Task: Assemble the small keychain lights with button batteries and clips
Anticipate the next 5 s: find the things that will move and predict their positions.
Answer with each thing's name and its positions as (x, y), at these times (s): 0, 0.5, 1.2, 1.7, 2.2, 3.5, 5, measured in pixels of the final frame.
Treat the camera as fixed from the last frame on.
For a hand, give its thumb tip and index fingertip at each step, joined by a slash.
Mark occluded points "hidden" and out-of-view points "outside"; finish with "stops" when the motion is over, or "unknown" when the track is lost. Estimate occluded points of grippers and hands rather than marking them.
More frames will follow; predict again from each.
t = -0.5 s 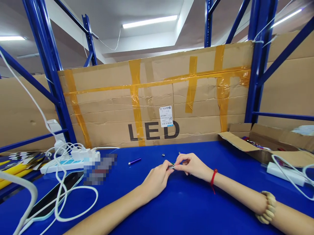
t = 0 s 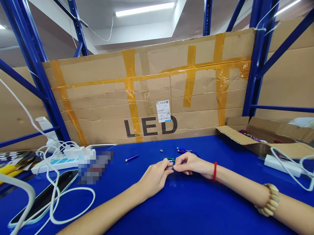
green keychain light with purple clip: (169, 168) (168, 165) (168, 160) (169, 161) (170, 164) stops
small silver end cap: (173, 167) (171, 165) (170, 160) (171, 161) (172, 164) stops
left hand: (171, 169)/(171, 172) (170, 167)/(175, 165) (168, 162)/(172, 164) (170, 163)/(173, 167) (170, 165)/(175, 169) (170, 167)/(174, 166) (170, 168)/(174, 167)
right hand: (172, 168)/(178, 171) (171, 167)/(176, 170) (170, 161)/(169, 159) (171, 162)/(171, 161) (172, 165)/(175, 165) (170, 164)/(180, 169) (172, 166)/(175, 166)

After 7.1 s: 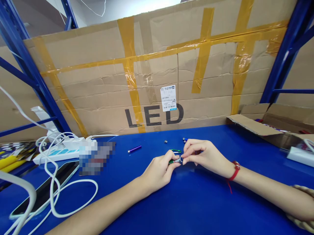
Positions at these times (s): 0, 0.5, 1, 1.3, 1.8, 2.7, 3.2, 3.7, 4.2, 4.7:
green keychain light with purple clip: (175, 161) (175, 161) (178, 160) (178, 161) (177, 162) (171, 155) (177, 170) (154, 159) (151, 157) (154, 157)
small silver end cap: (181, 160) (182, 160) (183, 159) (183, 162) (181, 162) (182, 143) (185, 153) stops
left hand: (177, 163)/(177, 165) (177, 162)/(181, 160) (179, 162)/(183, 159) (180, 163)/(184, 163) (179, 164)/(183, 165) (175, 154)/(177, 155) (185, 169)/(181, 174) (156, 139)/(159, 147) (153, 140)/(155, 147) (158, 141)/(155, 151)
right hand: (180, 160)/(183, 161) (180, 161)/(184, 161) (182, 159)/(185, 160) (182, 163)/(184, 163) (179, 165)/(184, 167) (182, 142)/(184, 145) (184, 151)/(186, 152) (185, 142)/(183, 139) (193, 132)/(189, 128) (191, 139)/(188, 139)

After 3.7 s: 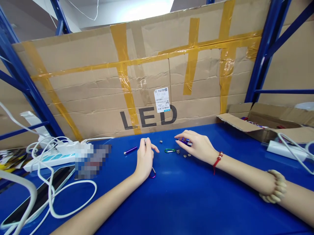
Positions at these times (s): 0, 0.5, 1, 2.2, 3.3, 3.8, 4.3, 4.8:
left hand: (151, 139)/(153, 146) (148, 140)/(150, 147) (153, 141)/(150, 151) (152, 141)/(147, 152) (154, 142)/(150, 154) stops
right hand: (178, 140)/(176, 138) (185, 131)/(181, 127) (184, 138)/(181, 137) (175, 139)/(189, 151) (171, 152)/(188, 159) (171, 150)/(188, 158) (171, 150)/(187, 157) (174, 148)/(189, 154)

